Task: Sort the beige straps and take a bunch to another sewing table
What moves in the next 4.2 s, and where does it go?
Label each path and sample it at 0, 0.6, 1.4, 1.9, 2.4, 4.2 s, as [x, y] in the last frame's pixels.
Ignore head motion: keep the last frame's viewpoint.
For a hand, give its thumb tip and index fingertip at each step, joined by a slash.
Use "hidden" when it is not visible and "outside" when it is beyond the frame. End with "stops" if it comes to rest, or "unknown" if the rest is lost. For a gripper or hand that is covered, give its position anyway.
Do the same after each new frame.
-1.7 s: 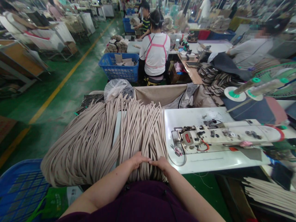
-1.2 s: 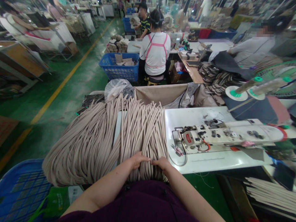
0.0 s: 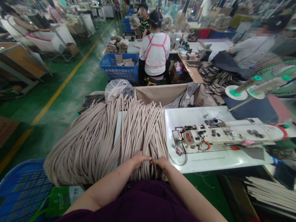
left hand: [151, 159]/[152, 155] [149, 156]/[150, 155] [152, 154]/[151, 155] [154, 157]/[153, 153] [148, 153]/[150, 155] [152, 155]/[150, 153]

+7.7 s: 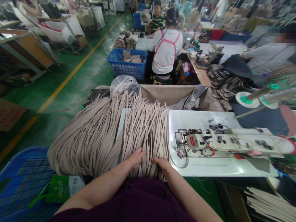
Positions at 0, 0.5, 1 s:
left hand: [148, 151]/[147, 150] [148, 151]/[149, 150] [143, 155]/[146, 149]
right hand: [152, 155]/[152, 156] [151, 157]/[151, 156] [153, 164]/[156, 157]

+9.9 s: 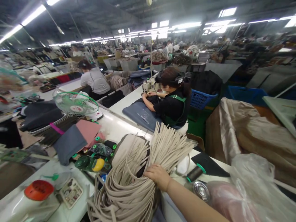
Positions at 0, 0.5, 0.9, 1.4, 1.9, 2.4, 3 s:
bunch of beige straps: [143, 178] [139, 193] [141, 194] [142, 193] [142, 196] [141, 196] [141, 199]
right hand: [149, 180]/[143, 175] [149, 182]/[143, 180] stops

